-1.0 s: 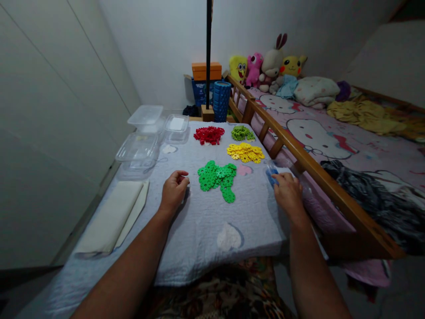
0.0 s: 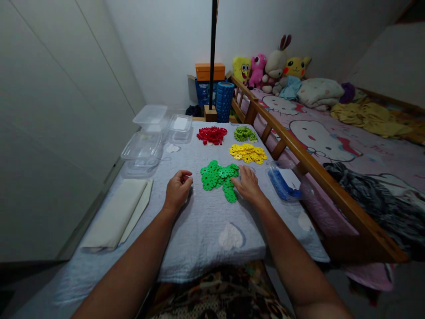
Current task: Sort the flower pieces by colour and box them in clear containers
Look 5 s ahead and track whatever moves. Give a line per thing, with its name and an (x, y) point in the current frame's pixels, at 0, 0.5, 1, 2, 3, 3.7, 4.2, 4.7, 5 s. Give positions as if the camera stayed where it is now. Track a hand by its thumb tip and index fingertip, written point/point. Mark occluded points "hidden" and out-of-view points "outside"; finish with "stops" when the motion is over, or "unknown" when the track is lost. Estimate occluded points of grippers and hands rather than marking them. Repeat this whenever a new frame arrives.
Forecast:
pile of green flower pieces: (220, 178) (213, 176) (209, 179) (203, 179) (204, 181) (209, 177) stops
clear plastic container: (143, 153) (143, 153) (143, 153) (143, 153) (143, 150) (178, 164) (182, 167) stops
clear plastic lid: (142, 145) (142, 145) (142, 145) (142, 145) (142, 144) (177, 158) (181, 162) stops
left hand: (193, 178)/(192, 176) (205, 185)/(199, 169) (208, 193)/(204, 172) (201, 182)/(197, 170) (150, 158)/(151, 156) (186, 176)/(187, 174) (195, 181)/(193, 179) (189, 183)/(183, 172) (185, 183)/(181, 174)
right hand: (232, 179)/(234, 167) (214, 176)/(219, 166) (209, 169)/(209, 160) (203, 193)/(209, 167) (203, 187)/(204, 171) (197, 194)/(194, 187) (202, 182)/(200, 181) (200, 185)/(198, 174) (199, 188)/(198, 178)

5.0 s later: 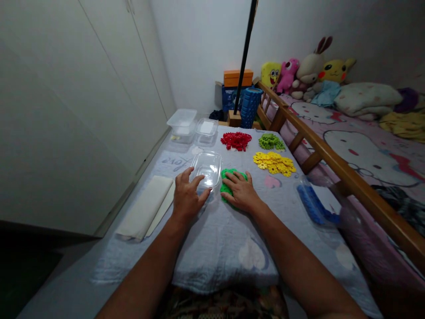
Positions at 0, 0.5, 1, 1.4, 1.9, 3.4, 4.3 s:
left hand: (208, 187)/(205, 178) (197, 178)/(189, 167) (201, 179)/(191, 166) (199, 180)/(192, 165) (198, 180)/(191, 162) (215, 191)/(214, 189) (213, 188)/(212, 188)
right hand: (221, 194)/(221, 183) (220, 164)/(222, 161) (218, 160)/(218, 156) (218, 158)/(221, 157) (220, 156)/(220, 155) (223, 155)/(222, 154) (215, 172)/(220, 174)

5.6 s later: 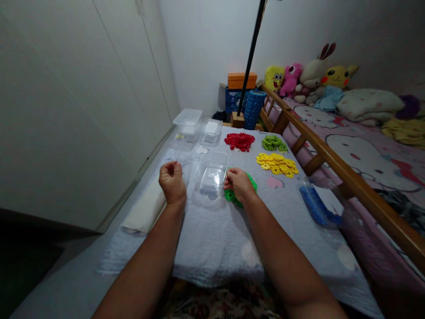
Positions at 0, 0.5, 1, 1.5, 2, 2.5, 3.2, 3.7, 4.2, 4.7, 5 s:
clear plastic lid: (178, 165) (185, 163) (189, 162) stops
left hand: (179, 163)/(176, 164) (190, 167)/(177, 158) (189, 168)/(182, 157) (197, 169)/(194, 165) (193, 174)/(191, 165) stops
right hand: (225, 174)/(227, 173) (222, 179)/(228, 169) (221, 180)/(224, 170) (249, 170)/(247, 167) (229, 184)/(233, 170) (229, 185)/(231, 176) (228, 192)/(230, 174) (237, 210)/(244, 176) (236, 195)/(242, 172) (245, 197)/(248, 188) (246, 196)/(247, 193)

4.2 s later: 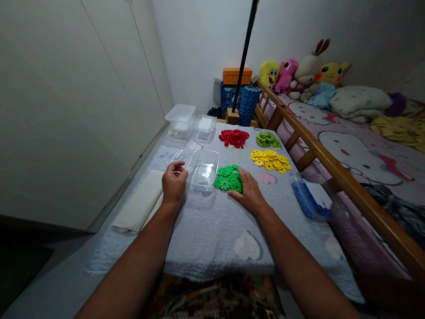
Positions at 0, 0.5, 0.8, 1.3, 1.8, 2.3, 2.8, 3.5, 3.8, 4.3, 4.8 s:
green flower piece: hidden hidden (244, 190) (246, 185) (207, 180) (207, 182) (207, 182) (207, 182) (207, 182) hidden hidden
green flower piece: hidden hidden hidden hidden hidden hidden hidden (229, 178) (210, 176) (208, 181) (208, 181)
right hand: (229, 191)/(236, 169) (239, 194)/(242, 184) (240, 192)/(241, 189) (241, 183)/(242, 185) (211, 175)/(207, 177) (211, 174)/(207, 178) (224, 191)/(225, 185) (234, 180)/(235, 179) (216, 174)/(213, 174) (216, 169)/(212, 171) (221, 188)/(220, 179)

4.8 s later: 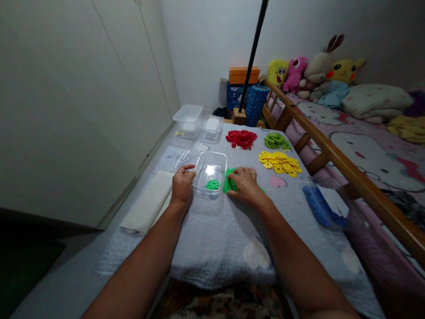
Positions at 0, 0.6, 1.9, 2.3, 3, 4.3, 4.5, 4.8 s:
green flower piece: hidden (237, 176) (214, 181) (214, 181) hidden hidden hidden hidden
green flower piece: hidden hidden hidden (231, 182) (215, 177) (215, 182) hidden hidden
green flower piece: hidden hidden hidden hidden hidden hidden (232, 178) (235, 168)
right hand: (228, 190)/(227, 181) (240, 176)/(238, 178) (230, 185)/(230, 179) (234, 184)/(232, 182) (220, 178)/(217, 176) (230, 185)/(229, 182) (236, 180)/(234, 180) (240, 167)/(239, 169)

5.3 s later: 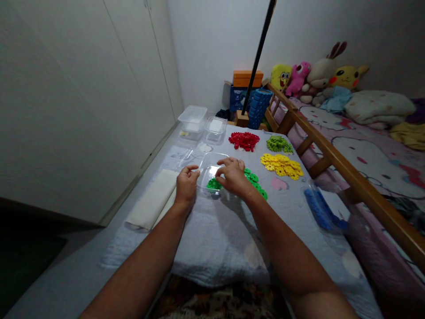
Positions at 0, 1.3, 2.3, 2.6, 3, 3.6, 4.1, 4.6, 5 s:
green flower piece: hidden hidden (236, 180) (237, 169) (217, 176) (217, 182) hidden hidden hidden
green flower piece: hidden hidden hidden hidden hidden hidden (227, 191) (241, 173) (214, 181)
right hand: (216, 178)/(214, 181) (236, 184)/(233, 182) (239, 175)/(236, 178) (241, 169)/(239, 170) (221, 176)/(218, 174) (237, 185)/(234, 179) (229, 192)/(230, 191) (246, 174)/(244, 176) (217, 177)/(216, 180)

